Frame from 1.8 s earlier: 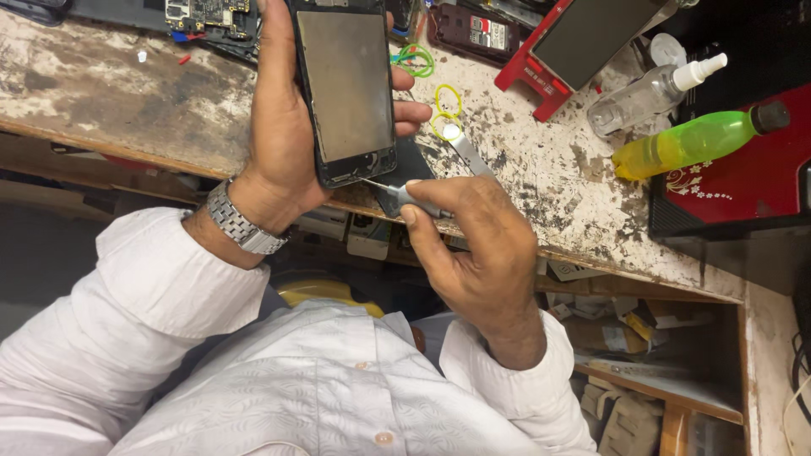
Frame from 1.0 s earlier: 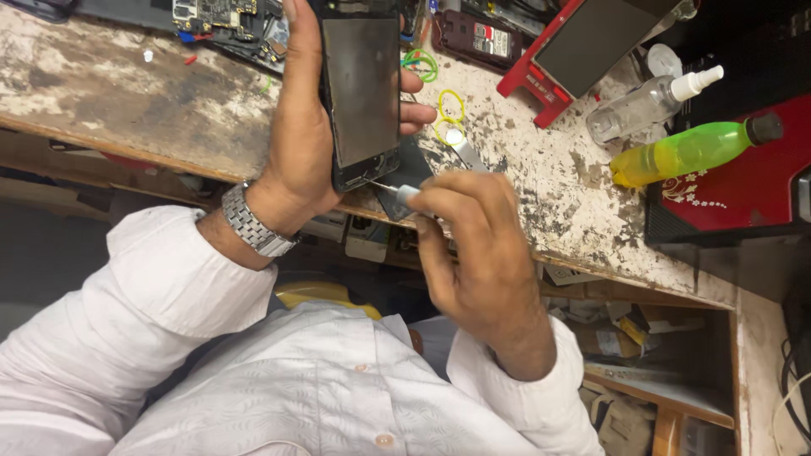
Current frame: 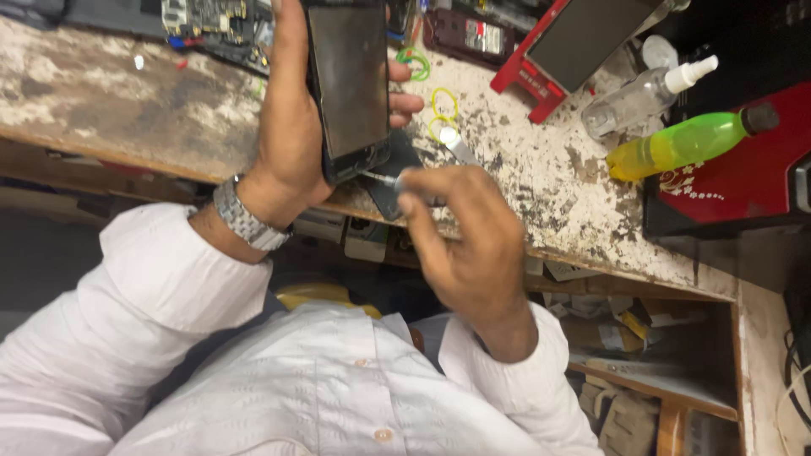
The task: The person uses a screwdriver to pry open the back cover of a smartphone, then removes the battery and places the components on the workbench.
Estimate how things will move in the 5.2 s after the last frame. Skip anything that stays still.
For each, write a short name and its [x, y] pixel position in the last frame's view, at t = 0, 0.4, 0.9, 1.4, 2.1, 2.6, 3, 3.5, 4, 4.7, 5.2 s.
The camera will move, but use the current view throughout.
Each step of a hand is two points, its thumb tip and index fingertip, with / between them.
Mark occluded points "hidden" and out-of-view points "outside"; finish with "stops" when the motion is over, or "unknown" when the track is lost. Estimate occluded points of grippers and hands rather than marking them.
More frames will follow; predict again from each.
smartphone body with battery: [347, 79] [342, 76] [356, 94] [334, 109] [352, 191] [358, 187] [357, 183] [364, 182] [352, 170] [361, 178] [335, 168]
dark blue phone back housing: [347, 79] [344, 76] [356, 94] [334, 109] [352, 191] [358, 187] [357, 183] [364, 182] [352, 170] [361, 178] [335, 168]
small silver screwdriver: [402, 182] [446, 170] [524, 170] stops
flat metal pry tool: [461, 149] [461, 149] [461, 149] [461, 149] [481, 160] [494, 128] [496, 145] [466, 153] [452, 164] [468, 198] [473, 210]
left hand: outside/[383, 27] outside/[377, 36] [285, 18]/[395, 74] [266, 36]/[371, 71] [346, 120]/[371, 120] [354, 121]/[376, 108] [353, 119]/[373, 108] [369, 136]/[374, 110] [371, 151]/[359, 104] [379, 139]/[370, 103] [357, 144]/[359, 98]
right hand: [408, 194]/[413, 176] [452, 193]/[443, 180] [512, 176]/[529, 168] [514, 168]/[532, 170] [463, 160]/[473, 155] [440, 119]/[447, 102] [447, 128]/[449, 115] [424, 154]/[431, 143] [411, 163]/[421, 161] [408, 154]/[430, 129] [403, 127]/[407, 125]

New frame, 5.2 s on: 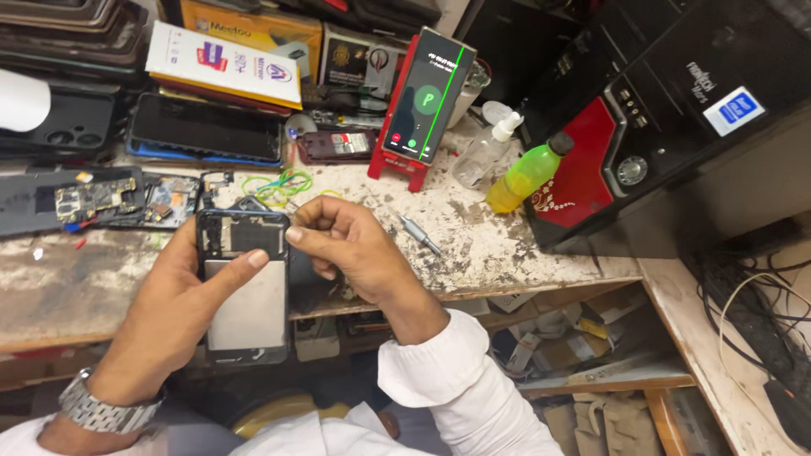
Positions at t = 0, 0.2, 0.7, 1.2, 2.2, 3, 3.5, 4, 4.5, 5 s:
smartphone body with battery: [245, 286] [243, 289] [245, 283] [250, 287] [251, 289] [251, 291] [234, 284] [236, 271] [285, 282] [231, 222]
dark blue phone back housing: [245, 286] [243, 289] [245, 283] [250, 287] [251, 289] [251, 291] [234, 284] [236, 271] [319, 270] [257, 211]
flat metal pry tool: [337, 287] [342, 291] [344, 286] [344, 283] [350, 288] [352, 288] [360, 304] [367, 271] [374, 234] [374, 234]
left hand: [258, 260]/[252, 222] [256, 259]/[251, 225] [260, 252]/[254, 215] [258, 251]/[250, 216] [262, 252]/[250, 210] [260, 254]/[249, 215] [231, 242]/[223, 219] [211, 235]/[212, 203] [287, 318]/[289, 328] [265, 228]/[239, 190]
right hand: [293, 235]/[298, 231] [295, 231]/[297, 233] [297, 228]/[301, 229] [304, 226]/[304, 221] [308, 231]/[297, 222] [310, 228]/[302, 222] [292, 250]/[294, 235] [331, 206]/[335, 197] [351, 274]/[319, 270] [290, 289]/[284, 246]

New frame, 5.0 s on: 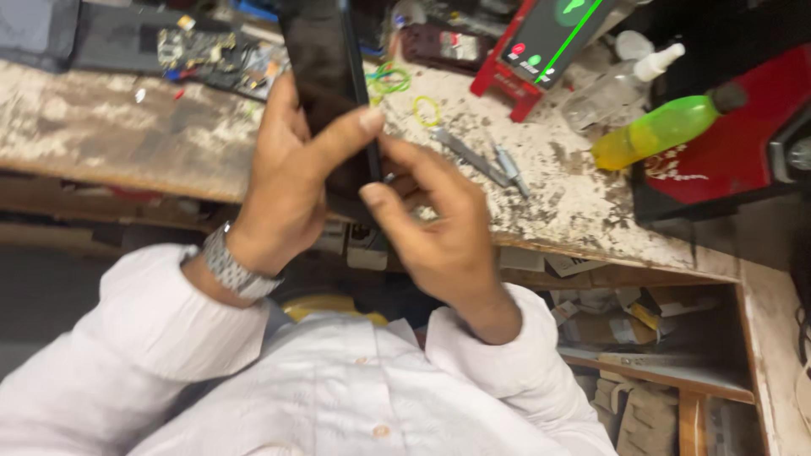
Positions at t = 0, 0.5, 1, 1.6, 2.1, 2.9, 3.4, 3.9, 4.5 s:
smartphone body with battery: [332, 101] [309, 97] [296, 108] [297, 145] [323, 148] [372, 101] [388, 136] [407, 142] [337, 102]
dark blue phone back housing: [361, 95] [336, 78] [322, 94] [329, 137] [361, 145] [397, 71] [418, 126] [411, 118] [351, 94]
left hand: [368, 116]/[344, 67] [343, 91]/[305, 38] [334, 114]/[279, 60] [344, 165]/[289, 119] [368, 181]/[316, 113] [406, 175]/[352, 56] [395, 179]/[362, 97] [382, 157]/[402, 75] [326, 76]/[327, 44]
right hand: [377, 191]/[380, 142] [389, 183]/[379, 145] [379, 185]/[391, 163] [378, 224]/[395, 219] [387, 211]/[412, 193] [461, 111]/[497, 82] [465, 160]/[483, 115] [467, 153]/[432, 109] [441, 171]/[432, 150]

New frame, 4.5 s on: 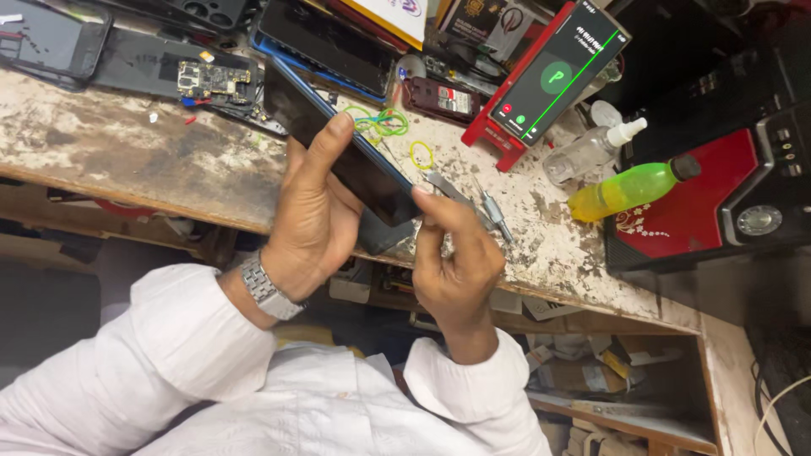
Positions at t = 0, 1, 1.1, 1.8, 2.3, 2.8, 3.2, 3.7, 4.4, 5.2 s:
smartphone body with battery: [345, 146] [352, 157] [354, 156] [386, 161] [390, 148] [393, 138] [406, 154] [412, 114] [434, 111] [337, 121]
dark blue phone back housing: [359, 139] [383, 148] [386, 146] [396, 106] [410, 117] [414, 112] [424, 122] [426, 94] [466, 95] [337, 121]
left hand: [339, 123]/[340, 94] [373, 159]/[359, 99] [381, 166]/[362, 95] [416, 213]/[381, 95] [409, 207]/[375, 99] [403, 199]/[382, 82] [407, 200]/[414, 95] [407, 168]/[396, 30] [421, 208]/[425, 72] [284, 136]/[384, 86]
right hand: [434, 215]/[427, 196] [399, 189]/[414, 153] [402, 184]/[422, 144] [443, 139]/[439, 106] [456, 153]/[488, 144] [454, 147]/[466, 117] [446, 135]/[448, 90] [503, 152]/[494, 125] [538, 132]/[543, 85] [344, 245]/[404, 163]

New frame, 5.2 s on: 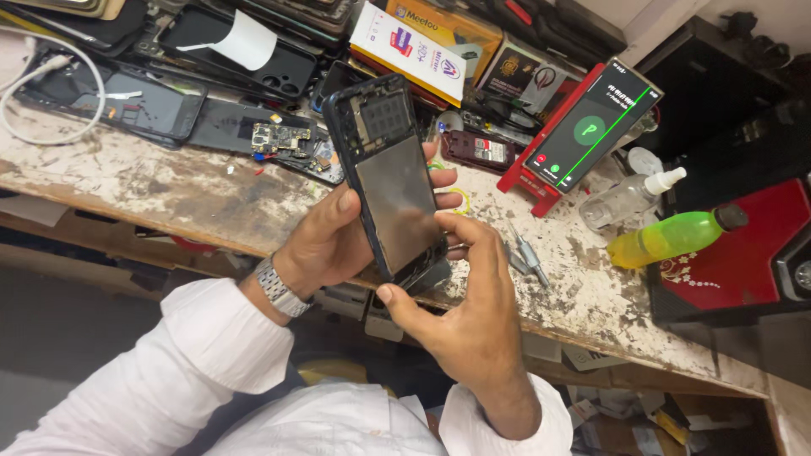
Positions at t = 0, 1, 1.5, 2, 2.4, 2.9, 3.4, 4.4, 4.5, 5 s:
smartphone body with battery: [387, 180] [379, 198] [372, 198] [373, 199] [372, 200] [372, 187] [370, 181] [373, 184] [381, 184] [396, 217]
dark blue phone back housing: [387, 180] [379, 198] [372, 198] [373, 199] [372, 200] [372, 187] [370, 181] [373, 184] [381, 184] [396, 217]
left hand: [344, 197]/[428, 148] [353, 227]/[403, 172] [339, 226]/[394, 175] [346, 231]/[393, 167] [339, 234]/[398, 180] [388, 200]/[377, 169] [385, 195]/[364, 138] [386, 199]/[371, 133] [394, 212]/[378, 142] [407, 240]/[392, 154]
right hand: [388, 289]/[444, 216] [384, 302]/[447, 223] [380, 302]/[440, 230] [391, 299]/[445, 226] [376, 303]/[443, 229] [375, 271]/[432, 216] [427, 287]/[427, 252] [424, 316]/[420, 256] [428, 314]/[420, 247] [435, 302]/[431, 230]

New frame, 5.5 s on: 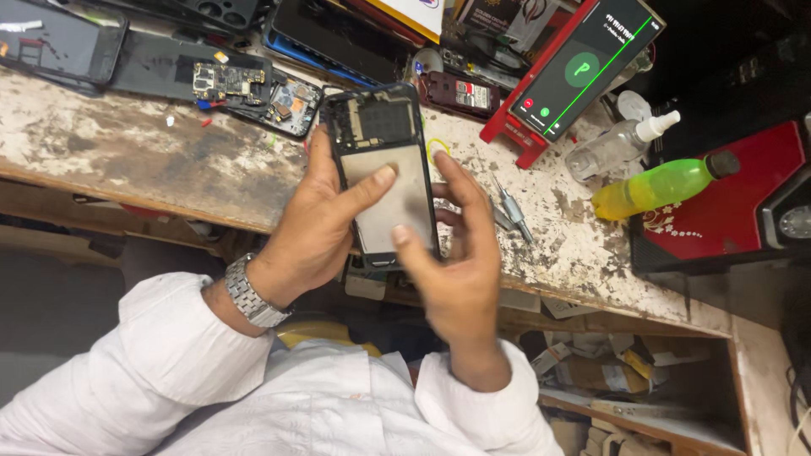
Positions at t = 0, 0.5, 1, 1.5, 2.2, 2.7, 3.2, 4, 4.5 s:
smartphone body with battery: [381, 177] [367, 159] [373, 185] [386, 213] [341, 170] [342, 157] [333, 158] [329, 171] [338, 185]
dark blue phone back housing: [381, 177] [368, 159] [373, 185] [386, 213] [380, 170] [398, 153] [463, 176] [436, 141] [428, 139]
left hand: [386, 173]/[366, 114] [300, 127]/[376, 108] [316, 156]/[370, 121] [355, 165]/[402, 148] [337, 127]/[372, 116] [284, 113]/[348, 101] [225, 113]/[357, 110] [235, 122]/[357, 116] [248, 134]/[368, 131]
right hand: [394, 234]/[448, 158] [363, 255]/[424, 171] [400, 202]/[393, 165] [436, 202]/[405, 173] [367, 256]/[409, 182] [375, 249]/[419, 178] [395, 256]/[471, 205] [440, 198]/[467, 149] [437, 189]/[449, 161]

